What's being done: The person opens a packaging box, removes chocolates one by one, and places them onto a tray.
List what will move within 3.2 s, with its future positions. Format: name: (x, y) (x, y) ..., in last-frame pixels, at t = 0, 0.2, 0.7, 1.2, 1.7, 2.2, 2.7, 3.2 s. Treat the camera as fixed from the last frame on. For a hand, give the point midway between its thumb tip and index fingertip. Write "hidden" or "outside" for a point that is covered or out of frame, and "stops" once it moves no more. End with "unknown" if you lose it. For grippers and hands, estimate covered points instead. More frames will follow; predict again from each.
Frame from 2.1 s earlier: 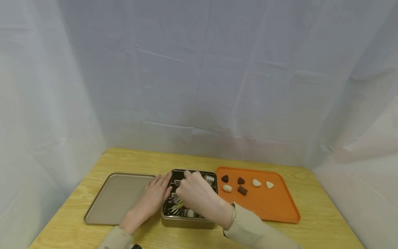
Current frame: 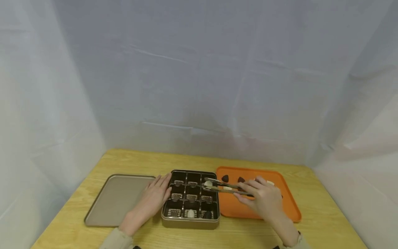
metal tongs: (238, 190) (259, 191) (291, 198) (297, 202) (289, 201) (292, 199) (279, 192) (235, 190)
round white chocolate: (208, 185) (229, 181) (260, 184) (266, 188) (261, 193) (261, 195) (261, 195) hidden
right hand: (231, 188) (249, 188) (281, 196) (285, 198) (277, 198) (280, 195) (265, 189) (226, 189)

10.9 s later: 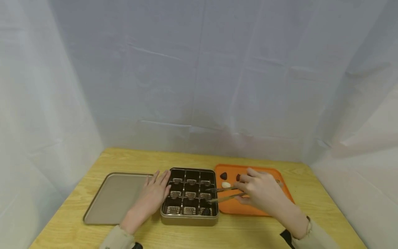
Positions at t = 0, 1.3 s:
metal tongs: (241, 191) (228, 194)
right hand: (229, 191) (220, 198)

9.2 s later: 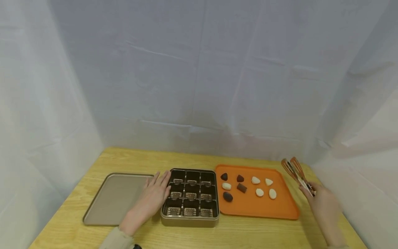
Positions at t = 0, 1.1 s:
metal tongs: (306, 186) (304, 202)
right hand: (294, 183) (294, 200)

